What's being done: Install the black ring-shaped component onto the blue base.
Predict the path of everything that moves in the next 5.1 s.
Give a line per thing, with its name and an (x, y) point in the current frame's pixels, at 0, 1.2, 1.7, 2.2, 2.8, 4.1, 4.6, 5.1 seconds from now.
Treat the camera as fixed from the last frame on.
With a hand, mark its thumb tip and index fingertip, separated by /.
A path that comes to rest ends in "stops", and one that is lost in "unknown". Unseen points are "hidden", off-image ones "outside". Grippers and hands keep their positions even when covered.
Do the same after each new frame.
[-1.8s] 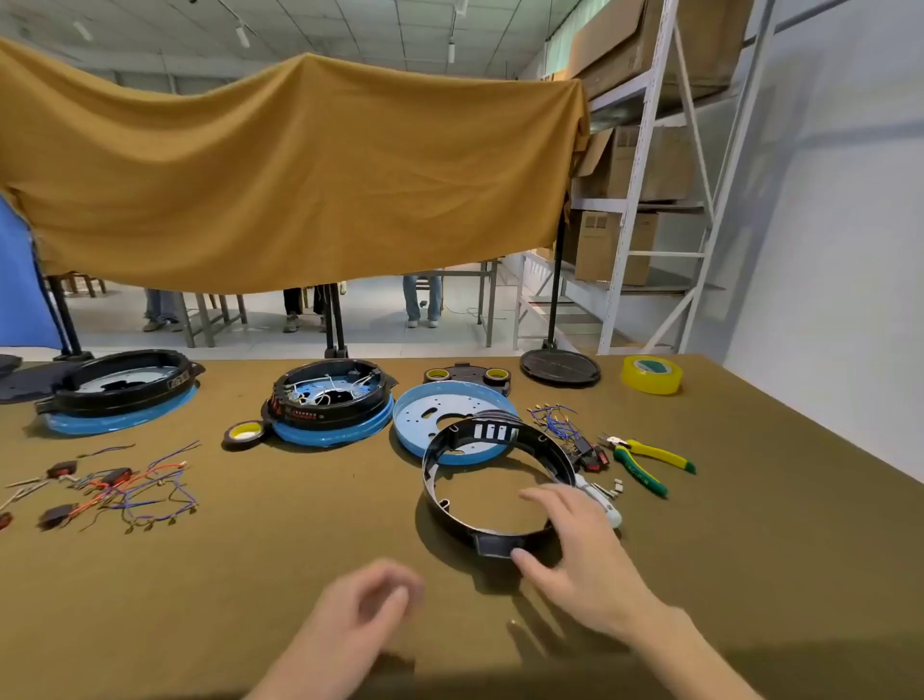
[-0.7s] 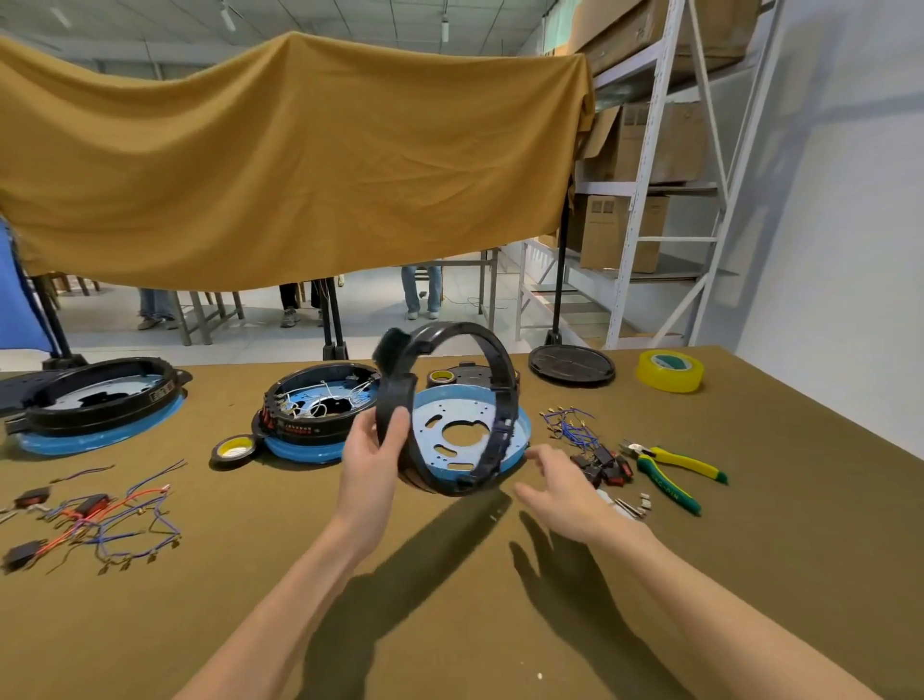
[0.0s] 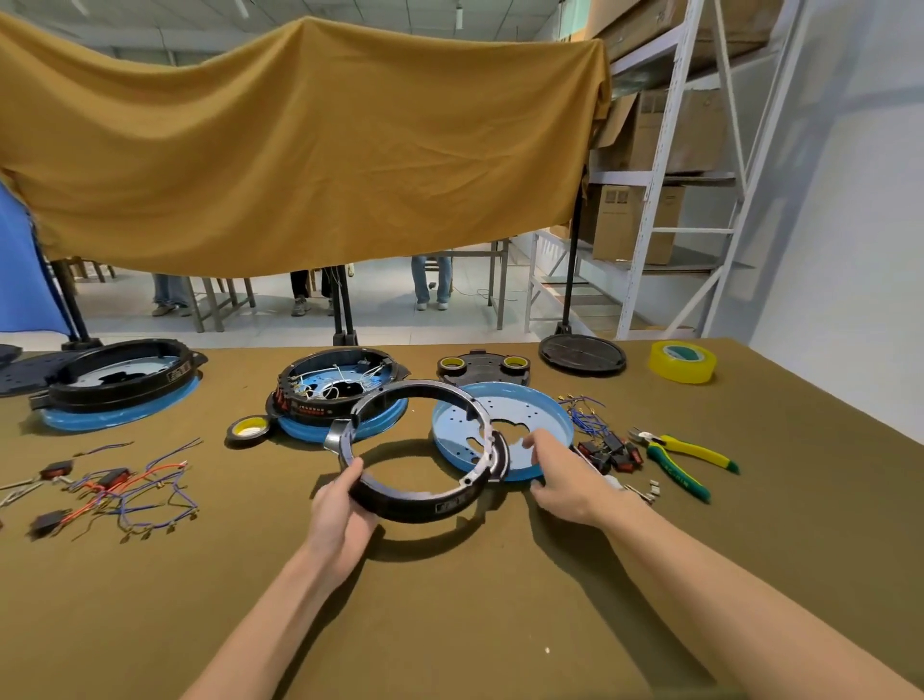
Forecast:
black plastic ring: (419, 450) (449, 452) (413, 438) (430, 440) (453, 396) (489, 468) (515, 481) (495, 470)
blue round base plate: (501, 430) (499, 378) (493, 461) (524, 480) (597, 437) (492, 493) stops
left hand: (364, 463)/(372, 468) (399, 439)/(405, 457) (399, 443)/(398, 501) (414, 460)/(424, 458) (444, 421)/(439, 428) (430, 444)/(425, 430) (431, 447)/(444, 431) (435, 450)/(430, 414)
right hand: (530, 483)/(521, 455) (575, 383)/(552, 384) (567, 414)/(549, 446) (595, 428)/(578, 460) (682, 429)/(657, 451) (550, 458)/(550, 464) (583, 461)/(579, 455) (556, 444)/(560, 450)

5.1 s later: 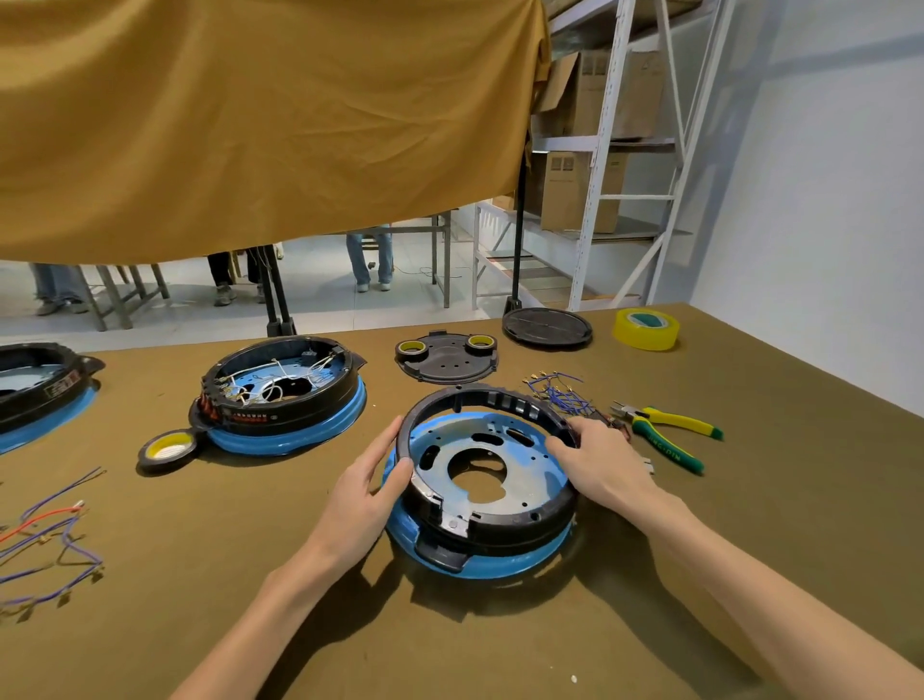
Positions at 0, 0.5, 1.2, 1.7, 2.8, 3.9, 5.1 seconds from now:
black plastic ring: (487, 471) (463, 397) (480, 463) (469, 452) (468, 470) (466, 467) (465, 483)
left hand: (414, 455)/(402, 412) (404, 415)/(349, 337) (443, 522)/(463, 507) (438, 501)/(434, 490) (401, 425)/(397, 461) (381, 441)/(388, 453) (365, 446)/(393, 449)
right hand: (546, 431)/(550, 436) (545, 379)/(534, 370) (560, 418)/(538, 427) (553, 403)/(549, 418) (527, 390)/(555, 434) (512, 409)/(513, 412) (520, 411)/(513, 418)

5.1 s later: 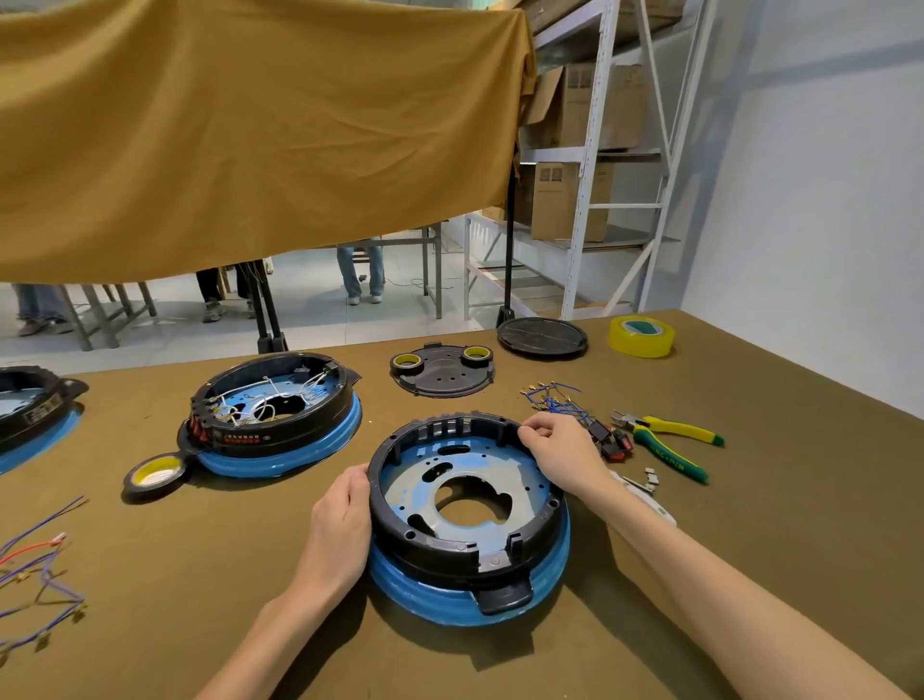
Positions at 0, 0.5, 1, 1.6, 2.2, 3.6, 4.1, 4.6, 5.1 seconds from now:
black plastic ring: (466, 501) (462, 504) (461, 510) (477, 511) (485, 507) (486, 517) (478, 507) stops
left hand: (362, 465)/(391, 468) (359, 478)/(382, 480) (356, 483)/(370, 489) (376, 491)/(386, 481) (384, 480)/(386, 467) (379, 478)/(395, 516) (372, 482)/(383, 518) (377, 482)/(382, 474) (378, 488)/(386, 486)
right hand: (520, 424)/(513, 431) (507, 420)/(494, 430) (506, 425)/(492, 434) (506, 423)/(494, 427) (517, 424)/(510, 435) (542, 433)/(536, 451) (525, 420)/(519, 429) (527, 422)/(520, 428) (517, 418)/(508, 423)

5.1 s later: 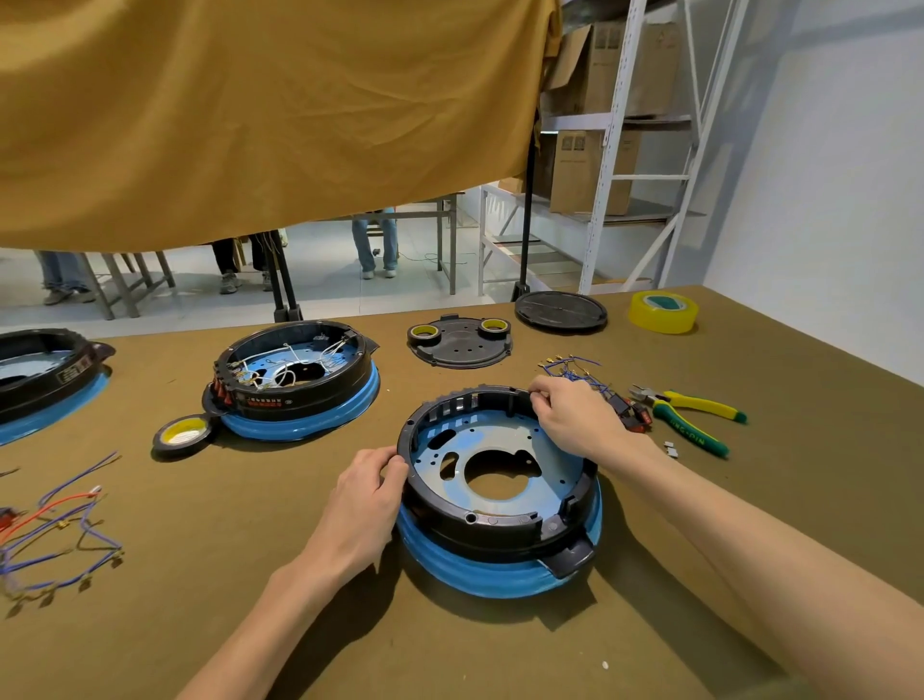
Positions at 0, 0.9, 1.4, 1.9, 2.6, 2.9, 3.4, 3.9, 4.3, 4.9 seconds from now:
black plastic ring: (497, 473) (500, 474) (500, 471) (506, 486) (500, 498) (501, 497) (487, 496) (483, 495) (479, 494) (475, 484)
left hand: (399, 452)/(405, 451) (401, 447)/(410, 483) (402, 451)/(409, 488) (408, 430)/(409, 418) (422, 425)/(422, 405) (429, 452)/(428, 424) (488, 494)/(484, 459) (389, 452)/(391, 434) (380, 446)/(387, 433) (379, 434)/(394, 453)
right hand: (537, 388)/(527, 393) (554, 394)/(547, 402) (539, 389)/(533, 395) (535, 412)/(581, 424) (515, 436)/(555, 405) (518, 402)/(533, 433) (548, 423)/(556, 451) (556, 429)/(551, 452) (553, 423)/(550, 449) (556, 422)/(557, 444)

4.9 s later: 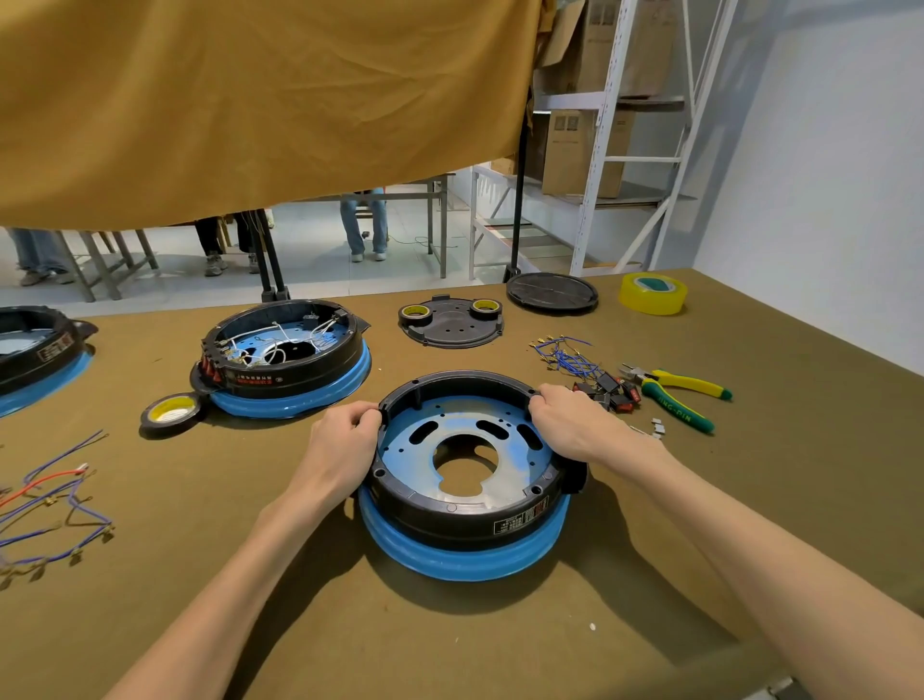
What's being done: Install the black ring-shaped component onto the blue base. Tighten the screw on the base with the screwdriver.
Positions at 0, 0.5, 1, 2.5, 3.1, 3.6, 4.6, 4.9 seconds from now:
black plastic ring: (468, 459) (468, 458) (464, 457) (444, 429) stops
small metal screw: hidden hidden hidden hidden (653, 423) (621, 400) (526, 399) (529, 399)
left hand: (372, 409)/(387, 429) (371, 407)/(382, 428) (491, 443)/(471, 467) (536, 413)/(535, 382) (536, 414)/(537, 385) (539, 413)/(536, 383) (539, 418)/(512, 388) (539, 415)/(512, 384)
right hand: (548, 398)/(548, 420) (540, 394)/(541, 422) (535, 408)/(537, 416) (656, 442)/(671, 417) (657, 422)/(653, 423) (626, 396)/(626, 402) (534, 385)/(521, 392) (535, 390)/(527, 390)

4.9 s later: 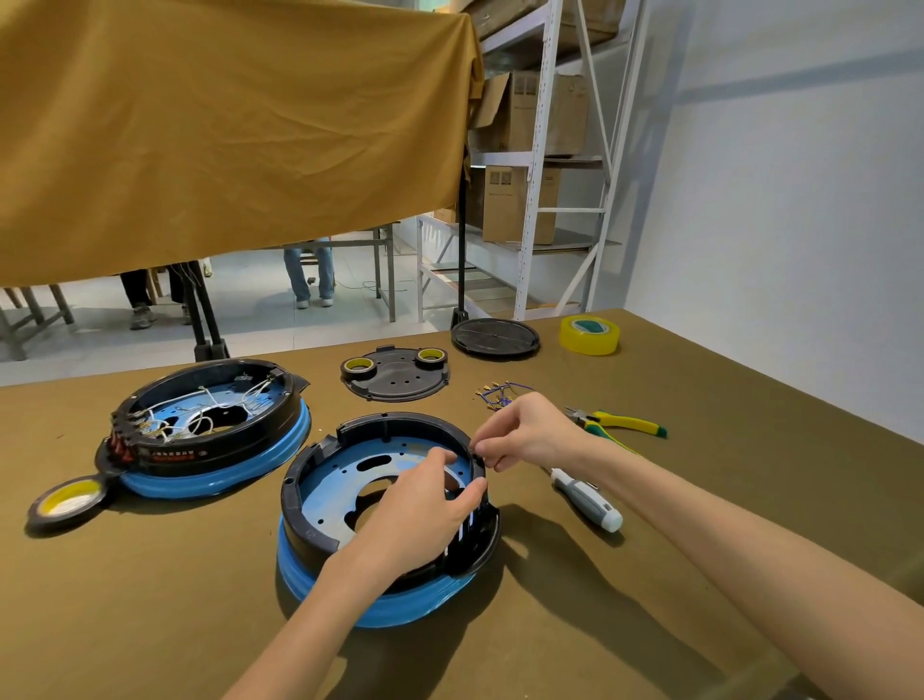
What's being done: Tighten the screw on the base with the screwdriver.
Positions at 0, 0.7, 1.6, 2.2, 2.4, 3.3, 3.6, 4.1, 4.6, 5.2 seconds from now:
black plastic ring: (387, 498) (388, 499) (388, 490) (374, 462) (376, 458) (363, 464) (348, 452) (352, 469) (375, 487) (397, 489)
blue round base plate: (383, 521) (383, 521) (389, 523) (371, 507) (364, 506) (355, 504) (355, 504) (355, 504) (367, 512) (381, 526)
left hand: (484, 472)/(457, 440) (484, 473)/(455, 440) (480, 577)/(439, 460) (459, 509)/(453, 423) (434, 518)/(445, 419) (439, 492)/(431, 450) (410, 503)/(409, 455) (439, 522)/(422, 464) (478, 537)/(425, 534) (467, 558)/(434, 545)
right hand: (479, 445)/(471, 446) (480, 457)/(471, 446) (467, 453)/(487, 461) (452, 440)/(477, 457) (449, 433)/(459, 486) (466, 489)/(470, 483) (456, 475)/(459, 454) (415, 450)/(439, 444) (437, 433)/(440, 439) (460, 431)/(446, 437)

